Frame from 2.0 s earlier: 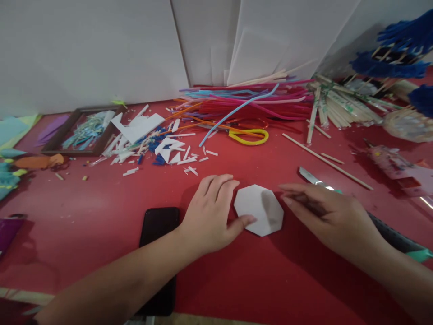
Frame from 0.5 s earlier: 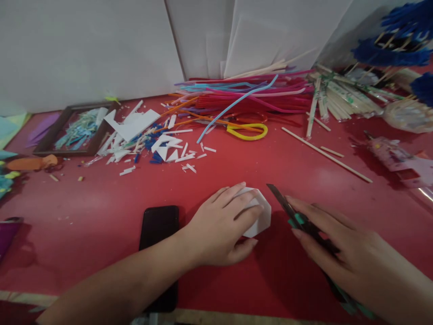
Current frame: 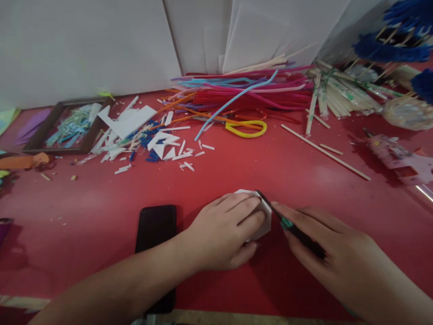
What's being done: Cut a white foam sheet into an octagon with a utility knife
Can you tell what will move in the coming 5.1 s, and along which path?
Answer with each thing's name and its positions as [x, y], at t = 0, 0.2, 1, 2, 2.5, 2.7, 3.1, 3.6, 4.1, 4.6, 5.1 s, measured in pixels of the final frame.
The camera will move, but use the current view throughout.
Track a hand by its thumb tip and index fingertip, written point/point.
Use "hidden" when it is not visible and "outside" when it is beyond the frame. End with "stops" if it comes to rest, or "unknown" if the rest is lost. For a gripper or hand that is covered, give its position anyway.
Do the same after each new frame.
black and green utility knife: [313, 247] [314, 248] [313, 251] [313, 246] [314, 247] [312, 242] [311, 242] [311, 246] [315, 255] [333, 283] [365, 282]
left hand: [257, 241]/[264, 213] [257, 241]/[264, 210] [254, 242]/[265, 212] [257, 241]/[264, 214] [258, 241]/[262, 215] [254, 239]/[260, 216] [253, 238]/[262, 218] [247, 237]/[260, 214] [253, 237]/[265, 210] [263, 241]/[268, 208] [279, 265]/[271, 211]
right hand: [292, 227]/[270, 209] [291, 228]/[268, 210] [290, 230]/[266, 208] [293, 227]/[267, 210] [293, 226]/[268, 209] [292, 223]/[265, 207] [288, 222]/[262, 203] [290, 223]/[265, 205] [295, 230]/[268, 209] [312, 260]/[276, 226] [330, 254]/[307, 221]

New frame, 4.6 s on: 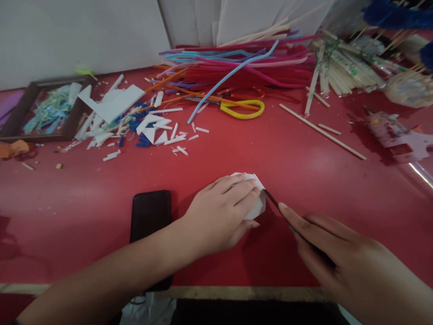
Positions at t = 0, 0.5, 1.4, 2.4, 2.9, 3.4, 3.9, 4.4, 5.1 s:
white foam octagon: [247, 197] [248, 203] [246, 199] [255, 199] [258, 191] [265, 182] [267, 183] [268, 190] [261, 191]
black and green utility knife: [321, 255] [353, 254] [358, 184] stops
left hand: [256, 221]/[262, 190] [271, 242]/[265, 193] [251, 230]/[249, 177] [248, 231]/[253, 183] [258, 227]/[243, 169] [261, 224]/[239, 146] [264, 230]/[252, 147] [259, 240]/[246, 158] [265, 244]/[227, 170]
right hand: [302, 236]/[269, 207] [319, 230]/[299, 200] [272, 174]/[273, 185] [282, 187]/[268, 171] [282, 185]/[279, 177] [290, 176]/[291, 181] [301, 177]/[293, 188] [303, 180]/[297, 191] [299, 185]/[286, 184]

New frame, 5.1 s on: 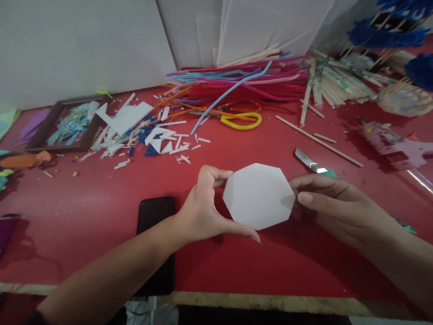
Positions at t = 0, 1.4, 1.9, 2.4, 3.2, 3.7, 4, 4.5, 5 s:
white foam octagon: [258, 197] [256, 194] [249, 205] [252, 211] stops
black and green utility knife: [349, 190] [349, 190] [348, 190] [317, 245] [310, 250] [310, 250] [306, 245] [305, 246] [319, 272]
left hand: [264, 248]/[227, 177] [246, 216]/[248, 171] [242, 209]/[250, 176] [249, 232]/[261, 208] [254, 235]/[263, 210] [251, 236]/[263, 210] [251, 236]/[262, 210] [251, 235]/[261, 210] [256, 238]/[262, 208]
right hand: [292, 191]/[283, 191] [272, 188]/[278, 189] [326, 187]/[324, 167] [288, 213]/[272, 192] [285, 219]/[259, 198] [288, 222]/[258, 199] [288, 223]/[258, 199] [282, 222]/[258, 204] [296, 242]/[264, 219]

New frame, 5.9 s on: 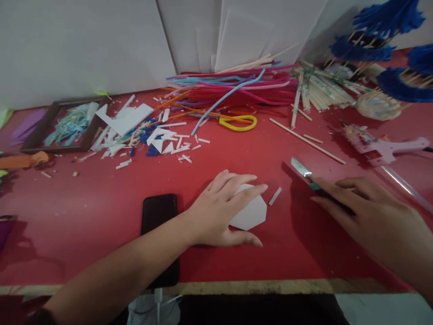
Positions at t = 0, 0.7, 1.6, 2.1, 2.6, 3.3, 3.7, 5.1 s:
white foam octagon: [246, 207] [241, 199] [239, 199] [245, 202] [246, 203] [254, 187] [252, 183] [245, 198]
black and green utility knife: [340, 202] [324, 188] [313, 175] [319, 191] [320, 198] [325, 192] [326, 191] [299, 214]
thin white foam strip: [275, 196] [258, 163] hidden hidden hidden hidden hidden hidden
left hand: [263, 246]/[260, 187] [240, 221]/[246, 178] [238, 202]/[235, 168] [236, 196]/[251, 174] [263, 238]/[237, 170] [255, 214]/[234, 161] [249, 205]/[237, 159] [252, 219]/[253, 195]
right hand: [324, 200]/[304, 188] [257, 160]/[261, 166] [296, 175]/[301, 162] [298, 175]/[293, 175] [297, 172]/[288, 171] [304, 167]/[298, 168] [305, 167]/[296, 169] [285, 208]/[259, 187]

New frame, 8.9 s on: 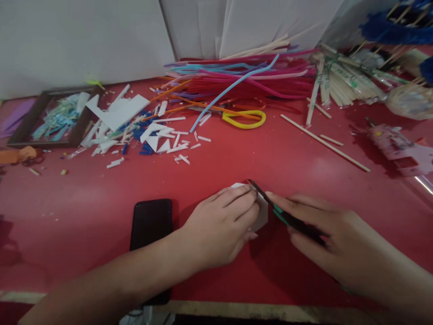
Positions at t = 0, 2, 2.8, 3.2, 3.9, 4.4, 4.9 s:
white foam octagon: [249, 208] [253, 210] [262, 204] [257, 207] [254, 211] [256, 220] [259, 226]
black and green utility knife: [306, 229] [349, 200] [368, 213] stops
thin white foam strip: hidden hidden [284, 199] [279, 203] [276, 208] [280, 217] [285, 226]
left hand: [257, 233]/[258, 205] [262, 236]/[262, 192] [256, 227]/[263, 202] [266, 239]/[271, 197] [251, 225]/[270, 194] [259, 240]/[277, 199] [262, 248]/[282, 204]
right hand: [293, 220]/[259, 197] [319, 189]/[306, 179] [280, 196]/[274, 199] [274, 204]/[273, 213] [269, 218]/[274, 227] [267, 222]/[283, 230] [267, 219]/[282, 229]

